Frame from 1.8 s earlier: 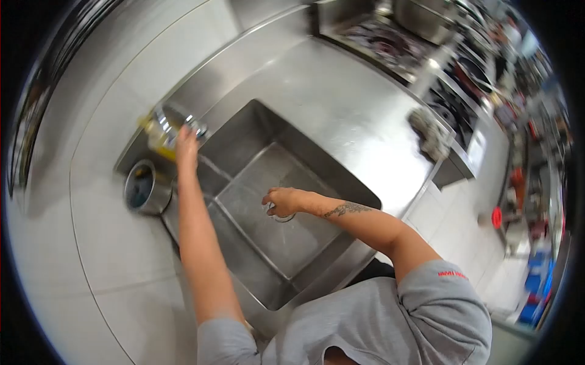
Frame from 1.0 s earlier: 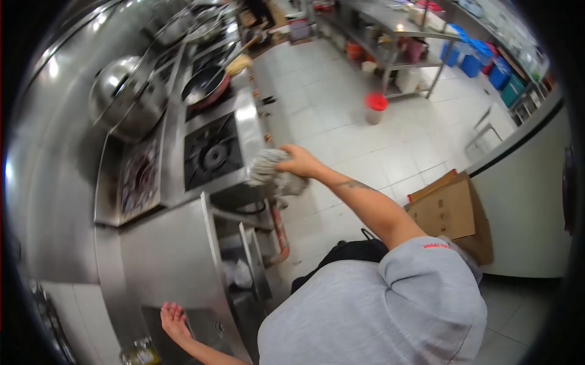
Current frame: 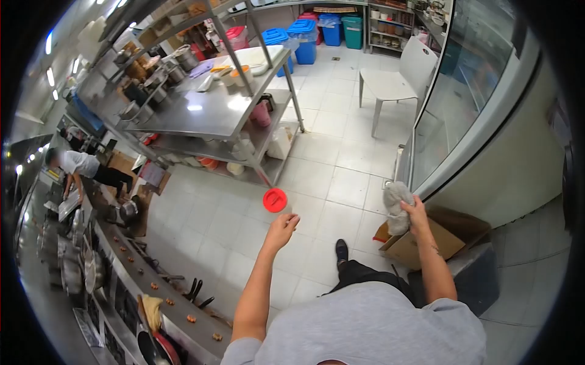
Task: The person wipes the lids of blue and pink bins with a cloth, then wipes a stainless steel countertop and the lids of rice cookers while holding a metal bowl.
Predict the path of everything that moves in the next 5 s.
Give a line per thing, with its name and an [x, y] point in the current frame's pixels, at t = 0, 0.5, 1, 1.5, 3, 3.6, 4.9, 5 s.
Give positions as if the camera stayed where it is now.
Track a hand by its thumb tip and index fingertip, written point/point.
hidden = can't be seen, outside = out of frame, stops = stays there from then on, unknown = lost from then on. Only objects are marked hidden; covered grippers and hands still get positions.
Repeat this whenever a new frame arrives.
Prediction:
beige cloth: [397, 204] [315, 119] [322, 53] [310, 30] [294, 16] [299, 17] [300, 24] [300, 22]
grey cloth: hidden hidden hidden [323, 31] outside stops
left hand: [298, 217]/[297, 217] [304, 108]/[304, 108] [313, 41]/[317, 45] [311, 22]/[309, 24] [293, 17]/[292, 17] [305, 17]/[305, 18] stops
right hand: [402, 202]/[405, 194] [320, 116]/[317, 110] [335, 50]/[332, 51] [321, 26]/[320, 30] outside stops

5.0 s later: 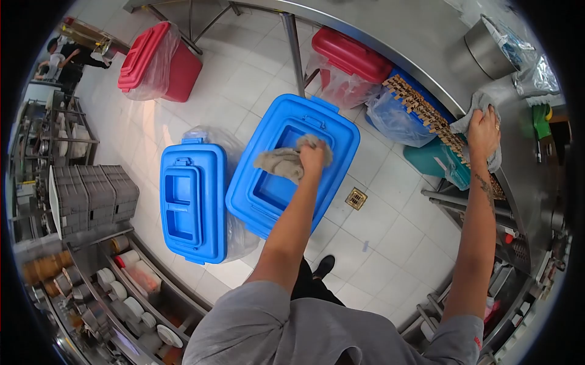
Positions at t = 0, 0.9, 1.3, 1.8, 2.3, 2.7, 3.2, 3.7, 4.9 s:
beige cloth: [288, 159] [272, 154] [286, 159] [242, 165] [269, 110] [232, 195] [317, 200] [280, 208] [250, 193]
left hand: [322, 140]/[310, 141] [306, 162]/[298, 148] [319, 164]/[318, 154] [261, 155]/[257, 148] [278, 106]/[276, 108] [235, 191]/[232, 193] [321, 210]/[314, 201] [292, 196]/[290, 195] [270, 200]/[268, 197]
right hand: [480, 110]/[488, 105] [484, 117]/[493, 110] [484, 117]/[493, 111] [484, 117]/[493, 111] [486, 118]/[495, 115] [484, 117]/[492, 113] [483, 117]/[490, 112] [483, 116]/[490, 112] [480, 113]/[489, 108]

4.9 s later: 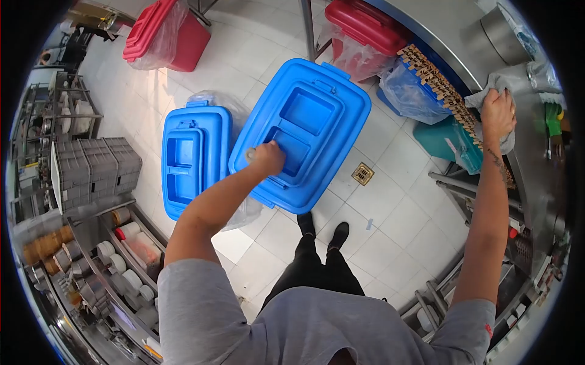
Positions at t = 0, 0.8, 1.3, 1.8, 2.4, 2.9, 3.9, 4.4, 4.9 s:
beige cloth: [255, 154] [349, 92] [258, 216] [209, 206] [205, 145] [211, 198] [216, 129] [222, 135] [219, 219]
grey cloth: [494, 102] [494, 97] [493, 100] [411, 103] [316, 131] [329, 118] stops
blue lidded bin: [301, 135] [301, 135] [301, 135] [301, 135] [300, 135] [313, 131] stops
left hand: [275, 162]/[273, 160] [373, 102]/[374, 96] [263, 226]/[272, 221] [222, 215]/[228, 205] [219, 136]/[221, 122] [220, 202]/[225, 188] [223, 124]/[222, 118] [227, 138]/[223, 127] [226, 228]/[218, 217]
right hand: [496, 91]/[504, 88] [497, 92]/[504, 90] [495, 91]/[503, 88] [416, 101]/[409, 103] [319, 122]/[340, 120] [332, 107]/[347, 100] stops

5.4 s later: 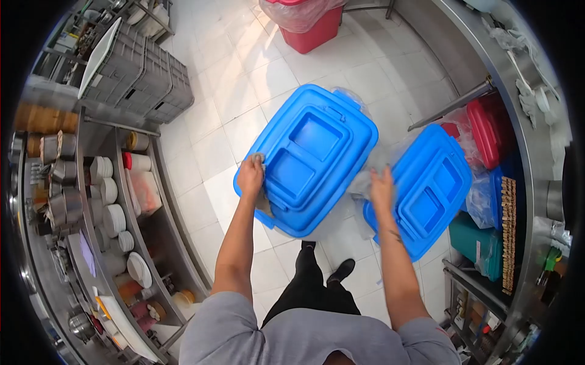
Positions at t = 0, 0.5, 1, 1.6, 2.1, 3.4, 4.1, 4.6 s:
beige cloth: [259, 178] [307, 99] [307, 104] [300, 84] [279, 115] [263, 182] [279, 191] [281, 179]
grey cloth: [367, 182] [355, 140] [356, 138] [356, 138] [355, 139] [332, 198] [336, 193] [335, 193]
left hand: [260, 158]/[256, 156] [335, 101]/[337, 95] [328, 101]/[323, 102] [313, 83]/[314, 83] [280, 116]/[277, 109] [289, 186]/[287, 186] [308, 185]/[306, 176] [294, 175]/[302, 159]
right hand: [374, 170]/[383, 162] [348, 136]/[361, 130] [349, 136]/[365, 131] [350, 136]/[367, 130] [350, 136]/[365, 130] [327, 196]/[337, 187] [324, 196]/[338, 191] [323, 199]/[339, 192]

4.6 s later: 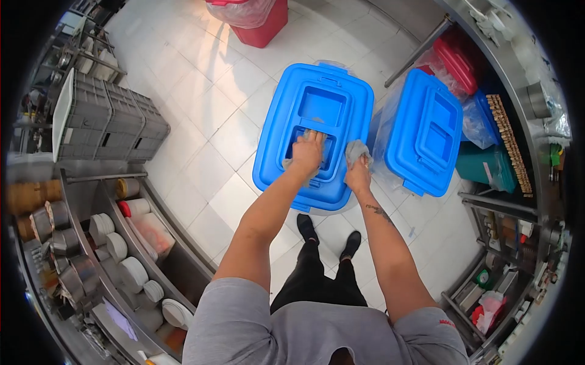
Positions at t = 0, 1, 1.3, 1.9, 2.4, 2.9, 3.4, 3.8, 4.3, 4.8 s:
beige cloth: [303, 157] [294, 182] [338, 164] [297, 177] [324, 169] [341, 125] [294, 99] [267, 134] [330, 206] [307, 186]
grey cloth: [356, 153] [359, 153] [358, 152] [357, 154] [358, 147] [358, 142] [357, 139] [357, 139] [348, 178] [353, 154]
blue lidded bin: [314, 136] [317, 137] [318, 135] [315, 137] [317, 134] [317, 130] [318, 132] [313, 135] [311, 144] [310, 147]
left hand: [316, 148]/[317, 131] [301, 161]/[295, 160] [333, 147]/[333, 139] [308, 172]/[308, 164] [326, 154]/[329, 150] [346, 106]/[341, 106] [305, 101]/[308, 94] [268, 126]/[265, 119] [343, 214]/[330, 209] [314, 192]/[309, 182]
right hand: [349, 162]/[360, 152] [352, 162]/[360, 150] [347, 167]/[356, 152] [349, 160]/[362, 152] [348, 151]/[359, 145] [343, 146]/[352, 138] [344, 144]/[355, 140] [344, 146]/[351, 139] [340, 189]/[348, 180] [342, 152]/[353, 146]

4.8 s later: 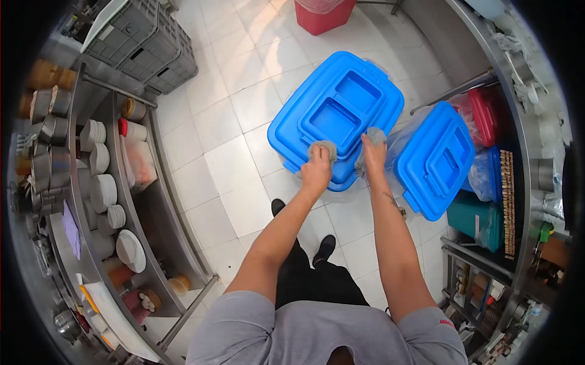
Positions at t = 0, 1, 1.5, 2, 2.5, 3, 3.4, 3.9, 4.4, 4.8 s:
beige cloth: [321, 152] [324, 80] [345, 66] [400, 41] [388, 31] [341, 43] [294, 130] outside outside outside
grey cloth: [373, 141] [396, 111] [412, 97] [412, 90] [410, 83] [407, 85] [372, 116] [365, 23] outside outside
blue lidded bin: [336, 120] [353, 105] [364, 91] [369, 81] [371, 77] [366, 83] stops
left hand: [325, 161]/[324, 150] [332, 70]/[329, 63] [351, 54]/[344, 50] [415, 52]/[418, 53] [383, 32]/[388, 32] [343, 46]/[337, 45] [297, 126]/[302, 131] outside outside outside
right hand: [364, 134]/[374, 136] [374, 92]/[398, 101] [389, 81]/[410, 86] [392, 78]/[409, 82] [391, 73]/[408, 78] [387, 72]/[408, 83] [362, 105]/[371, 120] [376, 16]/[374, 22] outside outside

